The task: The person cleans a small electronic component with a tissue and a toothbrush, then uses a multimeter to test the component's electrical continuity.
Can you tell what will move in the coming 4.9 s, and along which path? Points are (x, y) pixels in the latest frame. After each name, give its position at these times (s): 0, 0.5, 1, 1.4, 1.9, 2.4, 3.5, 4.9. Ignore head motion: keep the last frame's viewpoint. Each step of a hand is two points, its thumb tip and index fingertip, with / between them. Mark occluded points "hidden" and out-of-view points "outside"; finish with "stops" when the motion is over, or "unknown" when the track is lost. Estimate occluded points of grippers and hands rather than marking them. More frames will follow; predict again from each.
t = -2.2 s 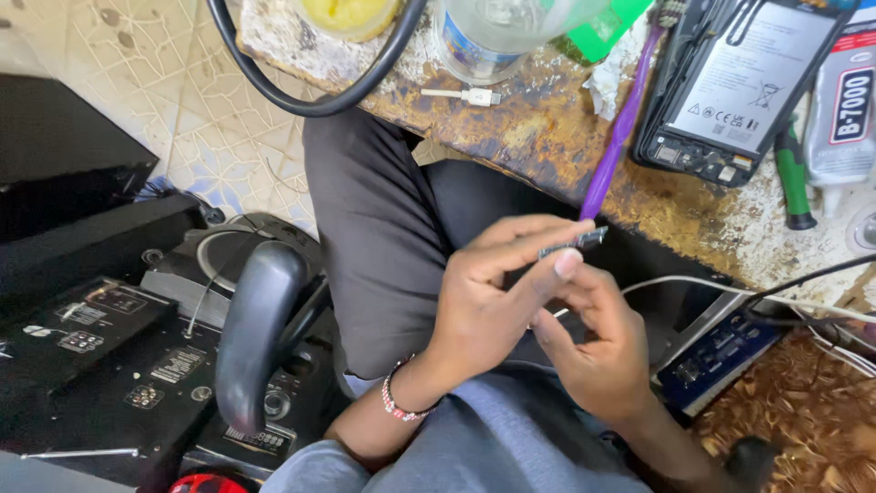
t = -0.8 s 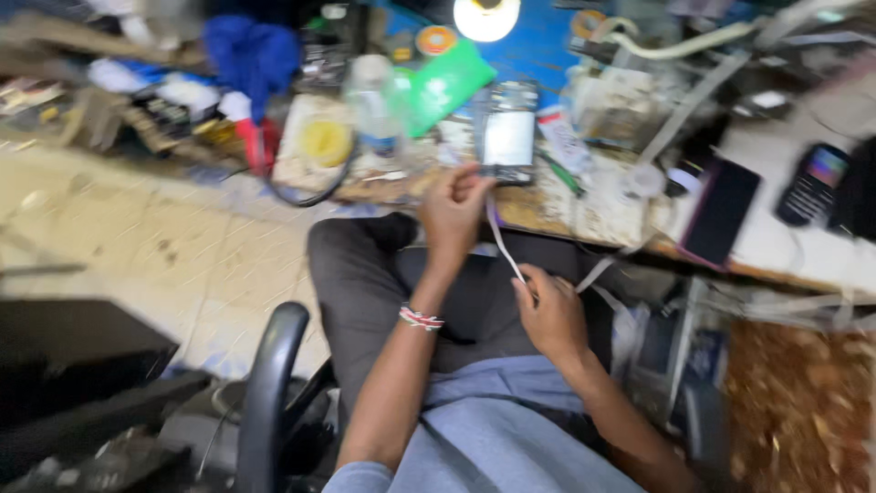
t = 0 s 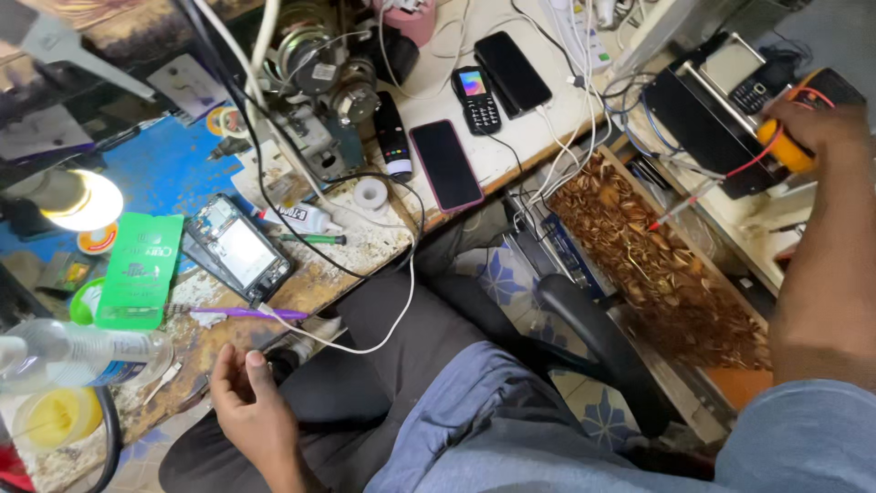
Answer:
small blue circuit board: (255, 300) (255, 300) (255, 300) (255, 300) (255, 300) (255, 300) (269, 317) (259, 342)
white charging cable: (372, 348) (372, 348) (372, 348) (372, 348) (372, 348) (372, 348) (284, 351) (283, 369)
yellow and grey multimeter: (799, 123) (693, 206) (548, 318) (405, 430) outside (216, 483) (185, 469) (204, 473)
test probe with red lead: (676, 211) (634, 245) (575, 293) (512, 344) (490, 312) (501, 342) (328, 374) (332, 391)
test probe with black lead: hidden hidden hidden hidden hidden (498, 349) (322, 373) (326, 392)
clear plastic bottle: (82, 356) (82, 356) (82, 356) (82, 356) (82, 356) (82, 356) (82, 356) (67, 266)
green plastic card: (140, 270) (140, 270) (140, 270) (140, 270) (140, 270) (140, 270) (140, 270) (125, 238)
left hand: (252, 364)/(229, 356) (218, 423)/(208, 409) (450, 417)/(443, 328) (372, 486)/(386, 433) outside (226, 487)/(240, 468) (216, 460)/(149, 479) (186, 254)/(104, 244)

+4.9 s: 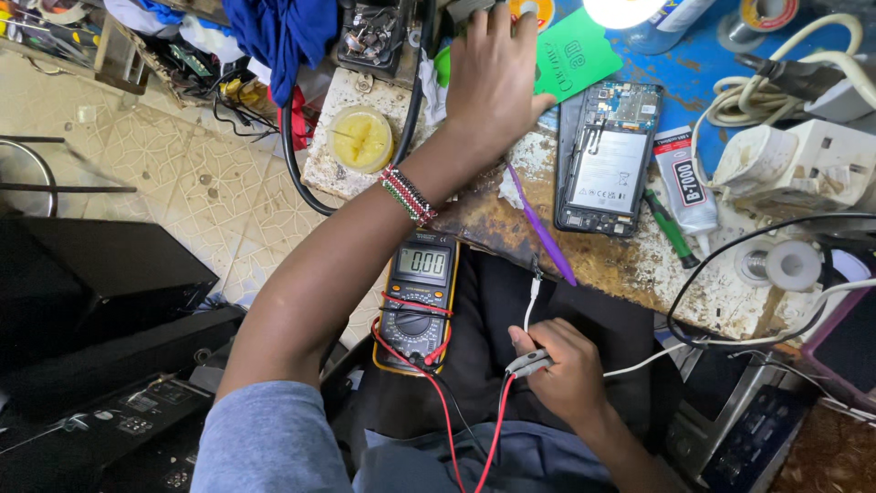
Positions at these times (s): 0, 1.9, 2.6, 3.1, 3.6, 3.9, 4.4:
small blue circuit board: (538, 268) (528, 298) (524, 306) (518, 307) (522, 316) (536, 309) (500, 317)
white charging cable: (528, 312) (523, 340) (519, 347) (513, 341) (519, 352) (526, 347) (503, 355)
test probe with red lead: (531, 367) (529, 389) (528, 393) (517, 389) (528, 397) (535, 391) (515, 405)
test probe with black lead: (526, 360) (522, 381) (522, 385) (512, 380) (521, 389) (529, 383) (509, 396)
short white USB plug: (434, 199) (434, 199) (434, 199) (436, 200) (439, 202) (440, 202) (462, 124)
left hand: (558, 106)/(528, 28) outside/(418, 38) (448, 125)/(444, 109) (644, 57)/outside unknown
right hand: (513, 342)/(540, 368) (511, 363)/(536, 392) (510, 369)/(527, 392) (504, 370)/(524, 391) (508, 378)/(533, 404) (514, 369)/(521, 383) (495, 380)/(516, 404)

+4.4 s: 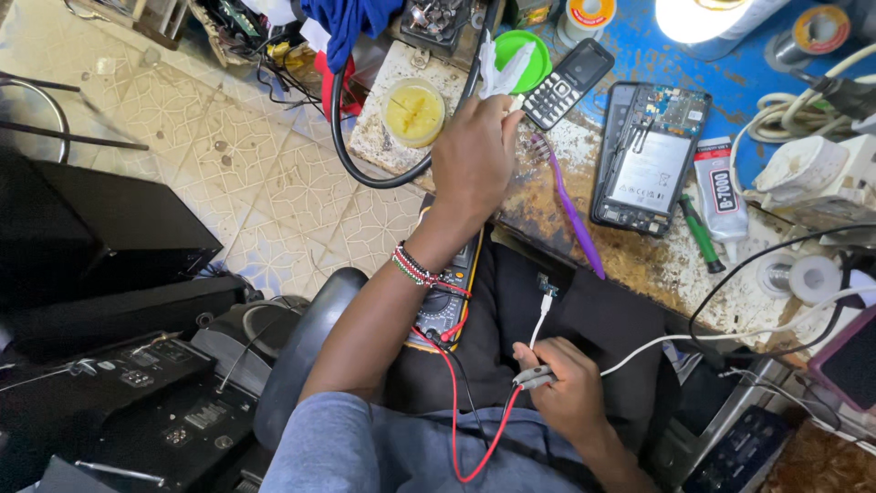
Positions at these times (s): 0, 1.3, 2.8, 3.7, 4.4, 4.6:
small blue circuit board: (547, 286) (545, 285) (544, 281) (580, 231) (613, 234) (635, 250)
white charging cable: (537, 329) (534, 326) (530, 325) (566, 270) (585, 273) (594, 288)
yellow and grey multimeter: (449, 299) (449, 299) (432, 275) (497, 144) stops
test probe with red lead: (537, 382) (534, 379) (534, 377) (559, 315) stops
test probe with black lead: (531, 374) (527, 371) (528, 370) (556, 306) (560, 297) (539, 289)
purple toothbrush: (569, 205) (614, 199) (616, 184) stops
opened smartphone with exposed battery: (652, 159) (662, 143) (670, 134) stops
left hand: (520, 121)/(509, 115) (607, 224)/(614, 201) (457, 303)/(418, 243) (508, 173)/(495, 137) (578, 311)/(585, 297) (564, 297)/(570, 288)
right hand: (518, 356)/(537, 382) (514, 354)/(536, 380) (514, 358)/(526, 379) (549, 301)/(543, 310) (549, 312)/(552, 299) (550, 324)/(554, 305)

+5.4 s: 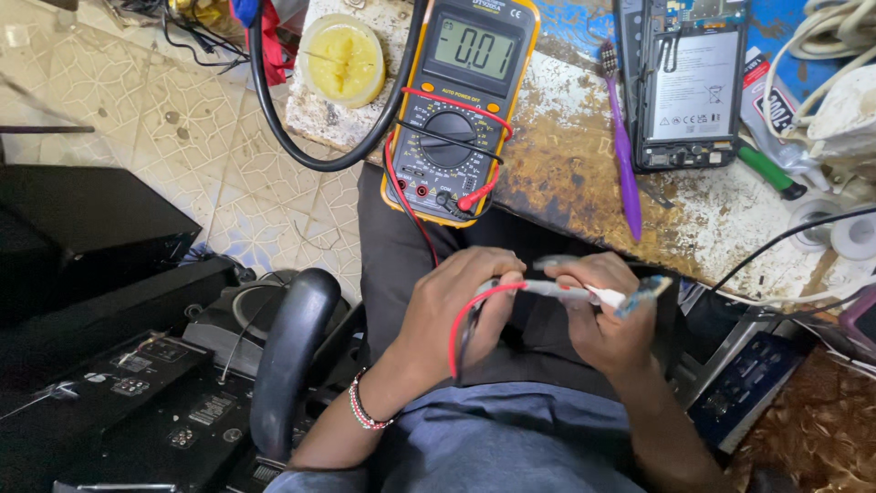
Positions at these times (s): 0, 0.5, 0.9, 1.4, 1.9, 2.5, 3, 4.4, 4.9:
small blue circuit board: (643, 294) (591, 234) (582, 225) (569, 212) (556, 211) (556, 211) hidden (587, 203) (588, 203)
white charging cable: (606, 296) (563, 334) (566, 331) (546, 303) (590, 298) stops
test probe with red lead: (558, 290) (564, 252) (555, 265) (651, 304) (595, 282) (598, 283) (601, 282) (676, 270) (678, 269)
test probe with black lead: (490, 288) (517, 243) (520, 239) (514, 239) (531, 265) (476, 264) (507, 269) (529, 245) (536, 246)
left hand: (523, 290)/(528, 284) (567, 247)/(575, 245) (574, 256)/(576, 243) (547, 224)/(535, 236) (464, 299)/(558, 240) (548, 264)/(546, 238) (561, 235)/(565, 211) (574, 222)/(582, 204) (573, 221)/(584, 204)
right hand: (561, 287)/(547, 273) (550, 274)/(565, 303) (550, 275)/(572, 303) (649, 258)/(635, 242) (579, 229)/(576, 216) (576, 228)/(576, 217) (577, 229)/(578, 216) (623, 236)/(619, 223) (623, 237)/(616, 224)

